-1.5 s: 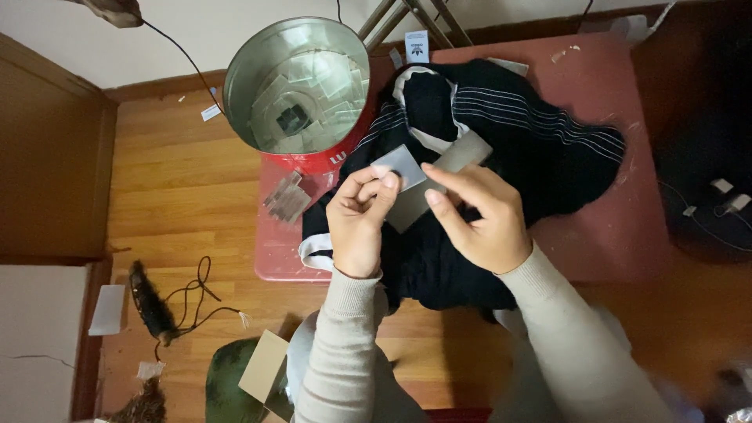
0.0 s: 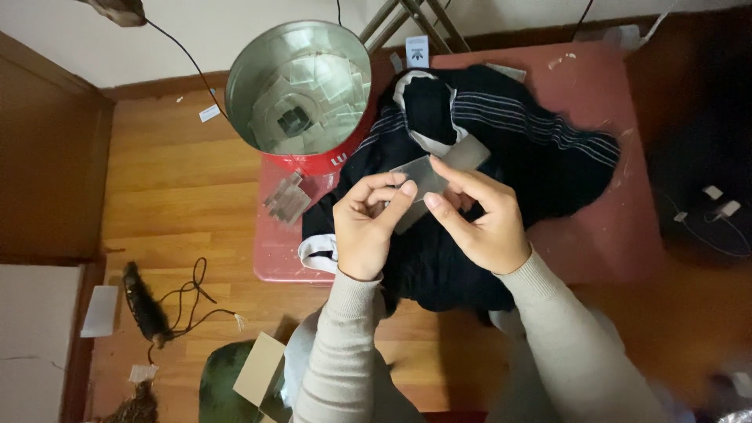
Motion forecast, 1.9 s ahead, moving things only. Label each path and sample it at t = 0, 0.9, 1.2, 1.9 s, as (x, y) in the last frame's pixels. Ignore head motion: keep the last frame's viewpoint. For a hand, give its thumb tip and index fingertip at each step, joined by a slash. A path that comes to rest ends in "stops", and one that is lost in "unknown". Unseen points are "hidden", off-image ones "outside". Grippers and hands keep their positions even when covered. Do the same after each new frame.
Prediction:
small clear glass square: (419, 179) (401, 172) (395, 173) (391, 174)
left hand: (415, 187)/(404, 176) (396, 178)/(388, 170) (389, 178)/(385, 167) (384, 182)/(385, 166)
right hand: (426, 199)/(431, 164) (430, 195)/(426, 181) (428, 196)/(428, 172) (438, 194)/(435, 172)

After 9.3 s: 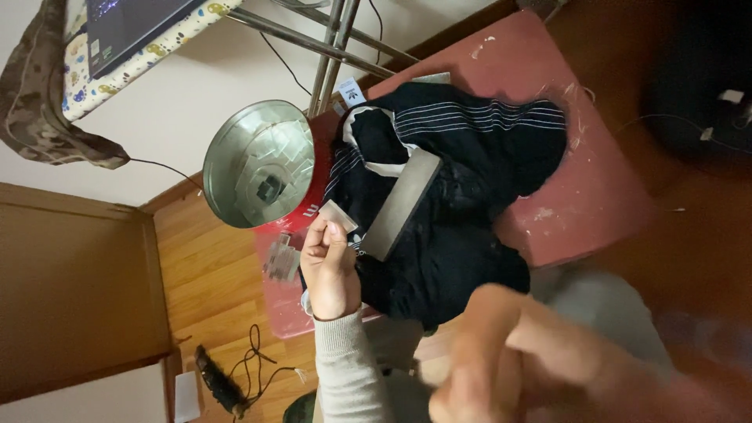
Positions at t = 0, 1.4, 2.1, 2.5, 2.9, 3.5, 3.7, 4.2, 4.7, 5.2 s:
small clear glass square: (337, 219) (348, 214) (347, 216) (396, 193) (432, 178) (417, 176) (417, 187) (431, 166) (446, 166) (422, 194)
left hand: (335, 229)/(333, 211) (342, 222)/(336, 213) (362, 229)/(350, 218) (392, 231)/(375, 210) (411, 249)/(380, 221) (414, 244)/(383, 220) (412, 245)/(381, 222) (411, 245)/(381, 221) (414, 250)/(386, 224) (414, 260)/(385, 222)

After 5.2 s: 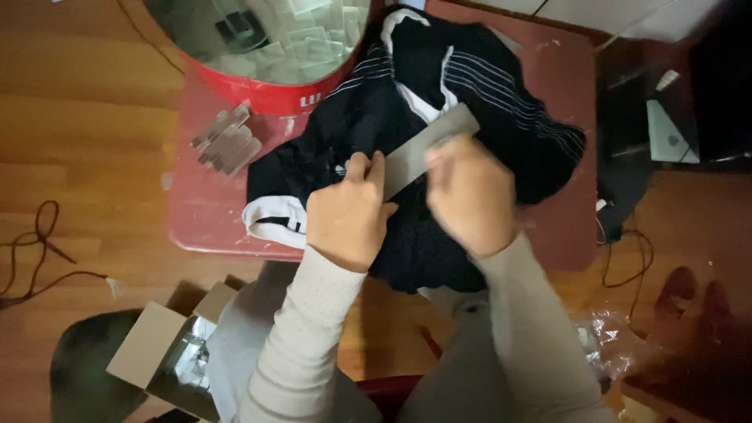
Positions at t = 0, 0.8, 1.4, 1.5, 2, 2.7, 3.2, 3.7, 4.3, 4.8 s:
small clear glass square: (441, 147) (467, 148) (461, 127) (479, 117) (456, 127) (445, 135) (411, 167) (463, 138) stops
right hand: (431, 158)/(445, 167) (462, 133)/(465, 159) (445, 142)/(459, 152) (465, 126)/(478, 137) (438, 140)/(455, 152) (430, 149)/(446, 161) (406, 166)/(423, 181) (456, 144)/(469, 159) (460, 140)/(474, 153) (460, 139)/(473, 152)

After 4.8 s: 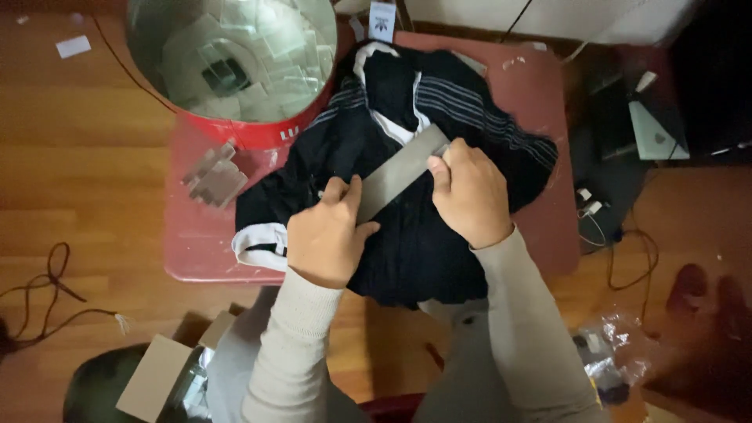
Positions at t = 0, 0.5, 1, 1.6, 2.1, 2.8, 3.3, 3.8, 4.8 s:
small clear glass square: (441, 153) (446, 143) (453, 134) (442, 140) (432, 143) (426, 183) (406, 199) (407, 180) (406, 177)
left hand: (369, 231)/(353, 180) (370, 229)/(353, 178) (368, 228)/(351, 178) (367, 228)/(352, 179) (367, 226)/(348, 178) (408, 204)/(399, 186) (408, 202)/(397, 184) (374, 179)/(374, 169) (368, 182)/(371, 156)
right hand: (435, 156)/(450, 167) (440, 151)/(454, 158) (438, 147)/(455, 154) (432, 153)/(449, 156) (419, 149)/(432, 169) (430, 159)/(436, 198) (407, 177)/(410, 206) (410, 169)/(400, 185) (416, 166)/(388, 164)

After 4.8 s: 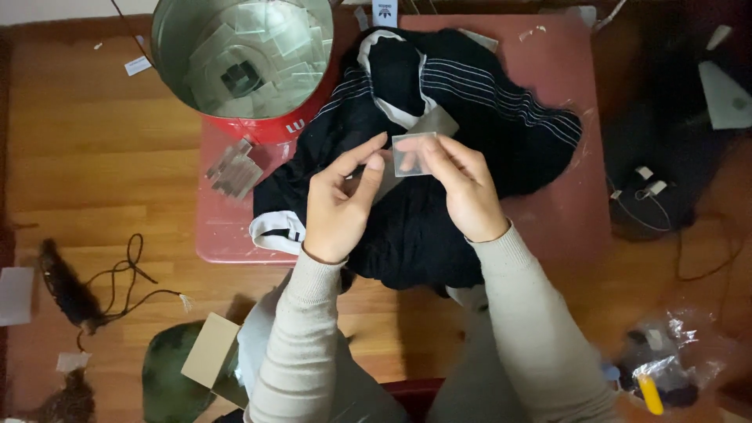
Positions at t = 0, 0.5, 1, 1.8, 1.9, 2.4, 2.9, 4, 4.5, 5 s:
small clear glass square: (414, 154) (393, 160) (425, 129) (432, 130) (438, 125) (480, 118) (452, 113) (455, 104) (453, 108) (416, 164)
left hand: (379, 161)/(382, 136) (383, 158)/(374, 134) (406, 168)/(401, 131) (428, 181)/(415, 132) (434, 185)/(420, 135) (398, 173)/(374, 164) (403, 200)/(379, 162) (410, 197)/(380, 160) (408, 197)/(380, 160) (406, 172)/(396, 156)
right hand: (422, 142)/(396, 143) (413, 160)/(396, 159) (433, 134)/(422, 123) (442, 130)/(427, 127) (448, 125)/(432, 122) (465, 119)/(475, 118) (448, 119)/(461, 117) (438, 131)/(448, 128) (441, 126)/(455, 127) (409, 162)/(408, 181)

